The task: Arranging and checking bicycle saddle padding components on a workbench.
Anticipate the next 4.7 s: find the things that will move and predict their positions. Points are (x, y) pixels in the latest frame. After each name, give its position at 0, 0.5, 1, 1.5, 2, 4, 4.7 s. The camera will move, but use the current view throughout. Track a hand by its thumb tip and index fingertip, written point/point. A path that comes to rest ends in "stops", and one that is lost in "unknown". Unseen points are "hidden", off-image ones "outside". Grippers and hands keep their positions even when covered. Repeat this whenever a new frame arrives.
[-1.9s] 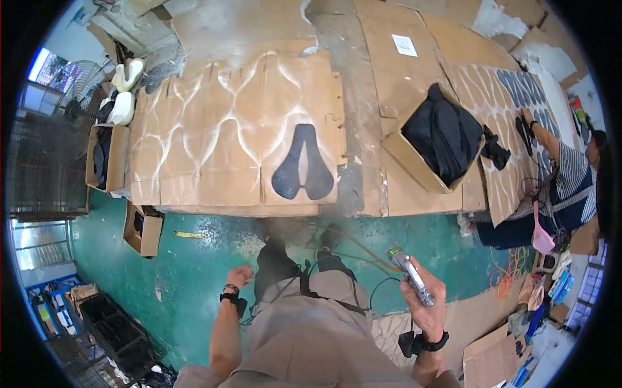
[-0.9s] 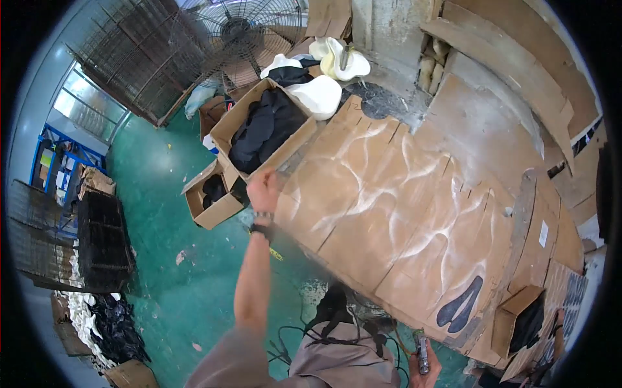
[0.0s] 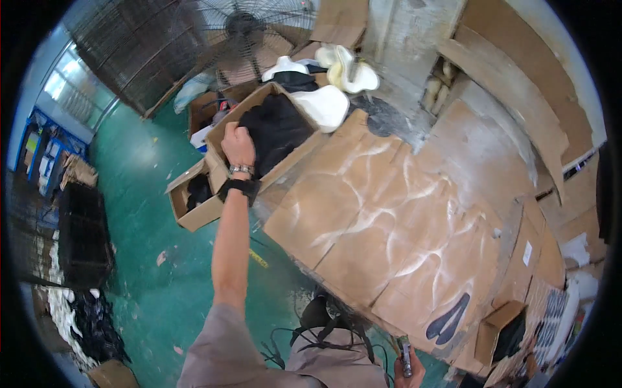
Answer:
silver spray gun: (405, 357) (402, 362) (419, 374) (427, 385) outside (431, 382) (431, 383)
black saddle pad: (255, 131) (363, 257) (394, 323) (397, 303) (413, 300) (418, 289) (423, 290)
left hand: (243, 127)/(243, 123) (341, 238)/(348, 235) (420, 314)/(416, 312) (432, 290)/(432, 290) (448, 288)/(449, 289) (408, 324)/(408, 322) (416, 324)/(417, 322)
right hand: (399, 363)/(409, 348) (395, 367)/(407, 349) (413, 386)/(428, 368) outside/(435, 379) outside/(440, 381) outside/(441, 375) outside/(441, 374)

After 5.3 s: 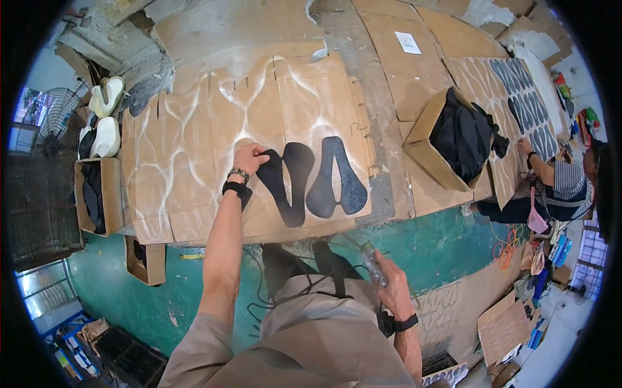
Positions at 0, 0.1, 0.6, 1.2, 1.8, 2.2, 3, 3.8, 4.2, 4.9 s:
silver spray gun: (374, 266) (374, 265) (373, 267) (377, 269) (376, 267) (376, 265) (379, 288) (370, 296) (389, 283) (387, 286)
left hand: (266, 158)/(262, 154) (266, 157)/(264, 151) (296, 150)/(295, 140) (295, 148)/(293, 145) (297, 145)/(295, 143) (290, 163)/(289, 149) (313, 220)/(301, 189) unknown
right hand: (376, 277)/(378, 253) (375, 276)/(377, 253) (381, 283)/(377, 252) (378, 278)/(381, 255) (378, 276)/(380, 253) (378, 275)/(380, 251) (378, 301)/(374, 263) (379, 310)/(367, 266) (381, 295)/(383, 260) (384, 297)/(384, 264)

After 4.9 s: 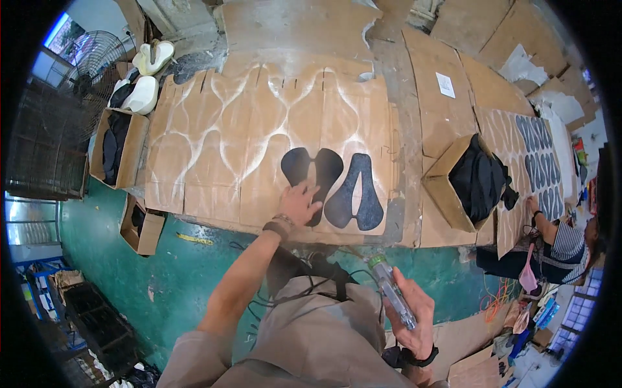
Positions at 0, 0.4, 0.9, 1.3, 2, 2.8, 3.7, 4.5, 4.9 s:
silver spray gun: (393, 292) (397, 295) (392, 301) (394, 300) (417, 279) (412, 286) (407, 297) (381, 334) (360, 351)
left hand: (321, 208)/(316, 187) (319, 244)/(315, 231) (317, 258)/(311, 241) (316, 258)/(310, 242) (316, 259)/(308, 246) (317, 259)/(309, 249) (317, 258)/(309, 245) (292, 249)/(288, 242) (266, 226)/(255, 216)
right hand: (386, 303)/(394, 270) (389, 305)/(397, 273) (388, 312)/(393, 279) (388, 312)/(393, 281) (404, 288)/(416, 260) (399, 298)/(410, 267) (399, 313)/(401, 281) (370, 341)/(378, 315) (352, 356)/(360, 332)

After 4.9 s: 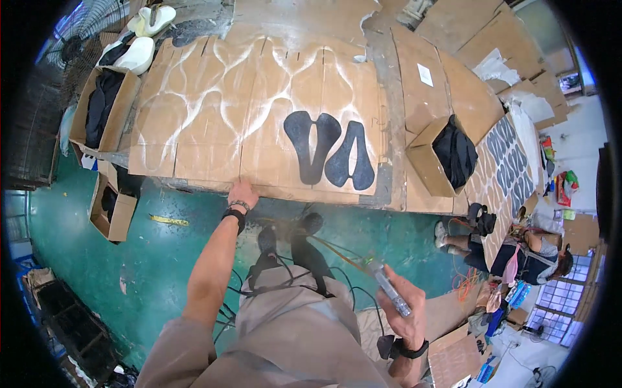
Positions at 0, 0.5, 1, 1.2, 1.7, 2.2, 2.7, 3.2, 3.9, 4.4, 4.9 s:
silver spray gun: (390, 289) (386, 289) (395, 289) (399, 280) (409, 256) (412, 257) (413, 252) (412, 249) (396, 280) (393, 251) (382, 276)
right hand: (382, 297)/(387, 268) (378, 297)/(385, 270) (388, 293)/(395, 268) (390, 286)/(400, 260) (395, 263)/(409, 240) (398, 264)/(411, 242) (399, 259)/(413, 236) (398, 258)/(411, 234) (385, 286)/(395, 258) (380, 259)/(395, 231) (378, 282)/(388, 252)

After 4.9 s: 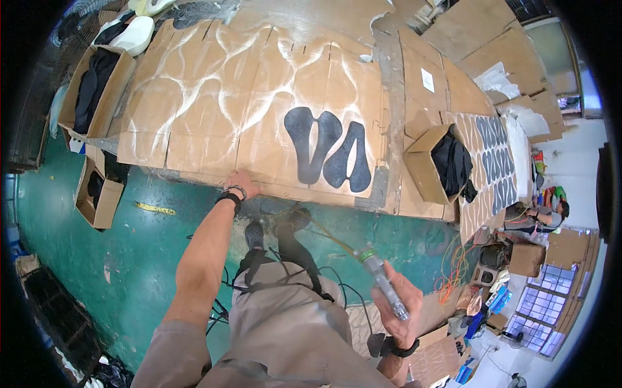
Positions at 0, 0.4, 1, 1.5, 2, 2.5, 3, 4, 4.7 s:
silver spray gun: (383, 284) (387, 303) (390, 314) (387, 267) (335, 219) (372, 255) (381, 267) (323, 211) (291, 218)
left hand: (261, 191)/(242, 176) (260, 191)/(242, 174) (255, 190)/(242, 180) (291, 222)/(287, 217) (367, 278)/(376, 263) (336, 272)/(351, 252) (345, 272)/(360, 257) (341, 271)/(365, 252) (140, 94)/(136, 84)
right hand: (378, 289)/(390, 261) (373, 309)/(390, 285) (381, 319)/(392, 297) (380, 274)/(388, 248) (343, 262)/(348, 220) (359, 262)/(377, 235) (369, 272)/(388, 244) (330, 256)/(332, 236) (285, 231)/(290, 202)

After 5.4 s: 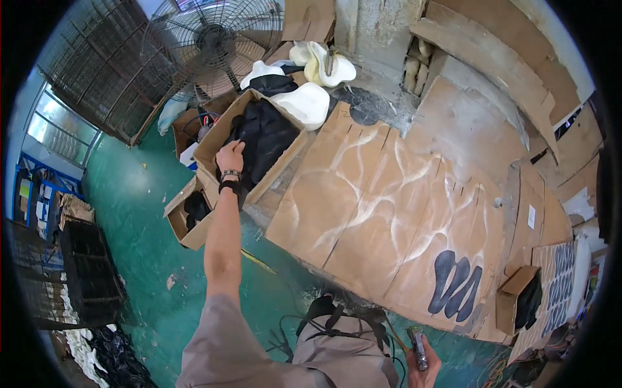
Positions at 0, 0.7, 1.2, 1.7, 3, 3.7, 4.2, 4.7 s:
silver spray gun: (419, 348) (423, 352) (438, 361) stops
black saddle pad: (247, 149) (331, 211) (410, 248) (399, 254) (401, 263) (404, 267) stops
left hand: (242, 143)/(239, 141) (301, 189)/(318, 189) (388, 239)/(400, 242) (387, 267)/(381, 261) (395, 280)/(388, 278) (401, 291)/(397, 286) (394, 285)/(391, 290) (383, 292)/(371, 293)
right hand: (413, 354)/(422, 338) (417, 360)/(431, 341) (432, 367)/(444, 351) stops

